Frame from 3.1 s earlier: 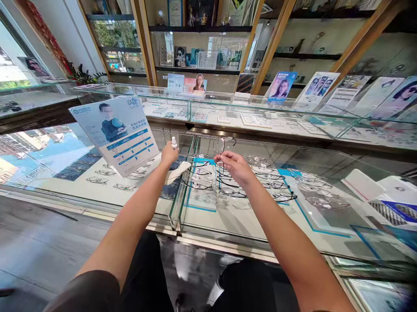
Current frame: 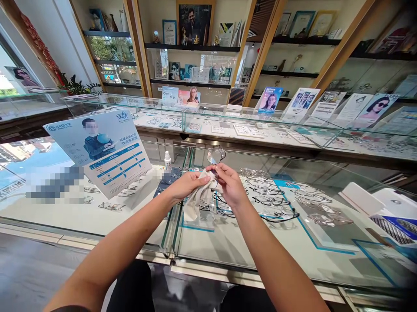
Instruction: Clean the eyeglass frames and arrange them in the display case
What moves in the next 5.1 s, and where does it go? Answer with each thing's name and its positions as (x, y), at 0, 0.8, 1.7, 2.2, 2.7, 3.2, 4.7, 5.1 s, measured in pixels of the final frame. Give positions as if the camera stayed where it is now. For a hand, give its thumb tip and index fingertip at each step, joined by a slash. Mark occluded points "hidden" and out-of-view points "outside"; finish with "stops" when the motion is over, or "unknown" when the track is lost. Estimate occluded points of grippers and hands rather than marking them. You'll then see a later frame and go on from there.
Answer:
cream cleaning cloth: (200, 193) (201, 194) (204, 197) (200, 192) (194, 184) (189, 180) (194, 179) (195, 177)
thin dark-rimmed eyeglasses: (214, 164) (213, 165) (214, 166) (211, 165) (210, 173) (201, 174) stops
left hand: (213, 179)/(212, 186) (216, 184)/(214, 180) (213, 175)/(212, 182) (212, 174)/(212, 175) (198, 159)/(205, 170) (199, 160)/(200, 168) (208, 172)/(205, 165) (209, 172)/(206, 171)
right hand: (214, 167)/(213, 170) (213, 169)/(212, 172) (215, 169)/(215, 173) (209, 171)/(208, 174) (214, 170)/(214, 174) (203, 179)/(205, 183) (206, 177)/(207, 182) (206, 177)/(208, 183)

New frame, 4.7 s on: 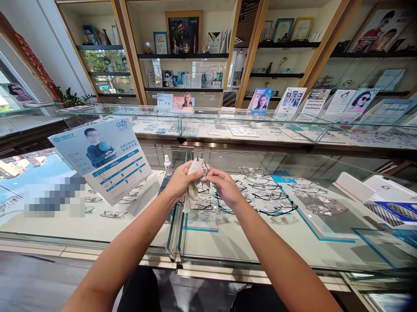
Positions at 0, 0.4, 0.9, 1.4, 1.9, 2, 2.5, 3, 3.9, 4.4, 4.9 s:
cream cleaning cloth: (194, 180) (195, 178) (195, 178) (198, 174) (194, 178) (184, 172) (187, 169) (190, 168) (177, 162) (180, 165) (182, 166)
thin dark-rimmed eyeglasses: (203, 174) (203, 172) (201, 173) (204, 175) (200, 175) (204, 168) (205, 161) (203, 168) (204, 157) stops
left hand: (207, 171)/(204, 165) (208, 171)/(205, 171) (207, 169)/(201, 174) (207, 173)/(205, 164) (190, 157)/(195, 165) (177, 152)/(183, 155) (197, 167)/(195, 159) (207, 179)/(195, 161) (197, 164)/(178, 151) (199, 165)/(180, 153) (197, 164)/(184, 153)
right hand: (205, 176)/(207, 181) (206, 176)/(208, 182) (199, 183)/(201, 188) (208, 176)/(208, 181) (205, 180)/(205, 184) (210, 175)/(211, 180) (217, 166)/(218, 175) (211, 171)/(213, 182) (213, 171)/(224, 152) (214, 169)/(224, 154) (217, 166)/(226, 153)

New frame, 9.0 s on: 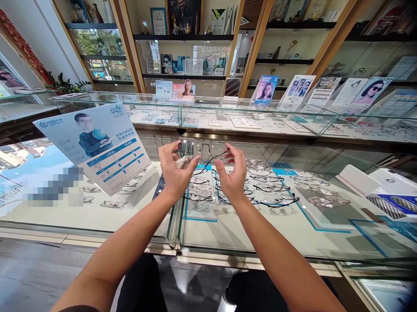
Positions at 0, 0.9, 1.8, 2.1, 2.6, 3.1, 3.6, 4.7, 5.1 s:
cream cleaning cloth: (183, 162) (185, 161) (183, 158) (183, 160) (184, 160) (184, 161) (186, 160) (177, 190) (178, 192)
thin dark-rimmed eyeglasses: (205, 151) (206, 149) (206, 148) (204, 148) (206, 148) (204, 148) (204, 148) (203, 165) (203, 162)
left hand: (199, 156)/(181, 142) (200, 157)/(183, 148) (198, 154)/(184, 140) (197, 155)/(181, 141) (199, 156)/(185, 140) (199, 156)/(185, 141) (202, 158)/(187, 145) (201, 161)/(197, 164) (205, 158)/(203, 166)
right hand: (216, 159)/(223, 144) (219, 157)/(228, 140) (216, 158)/(226, 143) (215, 157)/(224, 143) (230, 150)/(226, 146) (229, 149)/(223, 145) (231, 147)/(227, 146) (204, 167)/(203, 161) (209, 161)/(207, 163)

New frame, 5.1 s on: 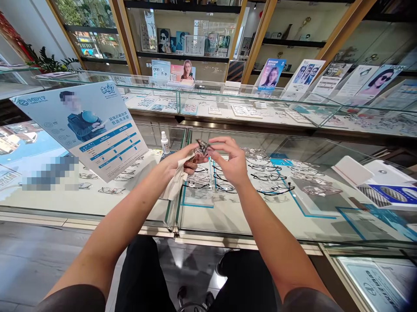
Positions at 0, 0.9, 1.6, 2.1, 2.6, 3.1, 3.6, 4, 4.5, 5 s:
cream cleaning cloth: (176, 179) (190, 168) (190, 173) (183, 166) (182, 160) (185, 163) (179, 147) (180, 144) (189, 147) (192, 152)
thin dark-rimmed eyeglasses: (203, 149) (226, 156) (222, 157) hidden hidden hidden hidden hidden hidden hidden
thin black-framed eyeglasses: (196, 185) (196, 185) (196, 185) (205, 156) (202, 147) (203, 150) (205, 151) (206, 148) (210, 145) (209, 147)
left hand: (205, 145)/(202, 154) (195, 174)/(191, 174) (193, 183)/(191, 183) (204, 157)/(199, 157) (202, 147)/(198, 147) (205, 155)/(198, 154) (195, 140)/(191, 142) (194, 138)/(190, 141) (200, 144)/(197, 147) (207, 149)/(203, 151)
right hand: (209, 149)/(206, 151) (229, 153)/(224, 157) (229, 149)/(224, 144) (211, 153)/(207, 151) (205, 152)/(206, 152) (204, 151)/(208, 154) (218, 147)/(221, 151) (213, 148)/(218, 158) (206, 155)/(205, 138) (209, 150)/(212, 136)

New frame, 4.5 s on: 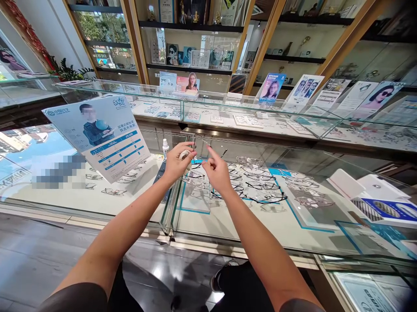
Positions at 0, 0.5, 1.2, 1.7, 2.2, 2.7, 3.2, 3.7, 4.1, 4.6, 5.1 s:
small white spray bottle: (166, 148) (166, 148) (166, 148) (166, 148) (166, 144) (178, 152) (179, 153) (186, 157) (164, 144) (169, 147) (170, 148)
cream cleaning cloth: (184, 155) (186, 159) (164, 179) (151, 173) (151, 173) (151, 173) (151, 173) (151, 173) (151, 173) (151, 173) (154, 181)
left hand: (197, 151)/(195, 154) (203, 157)/(200, 158) (179, 143)/(174, 156) (172, 150)/(159, 140) (173, 142)/(172, 146) (184, 140)/(184, 155) (189, 144)/(186, 155) (195, 150)/(191, 158) (169, 147)/(168, 145) (173, 153)/(169, 148) (168, 159)/(162, 158)
right hand: (202, 161)/(203, 146) (205, 158)/(208, 144) (205, 155)/(203, 148) (205, 156)/(203, 147) (203, 155)/(200, 153) (195, 162)/(192, 164) (196, 161)/(192, 163) (205, 154)/(201, 154) stops

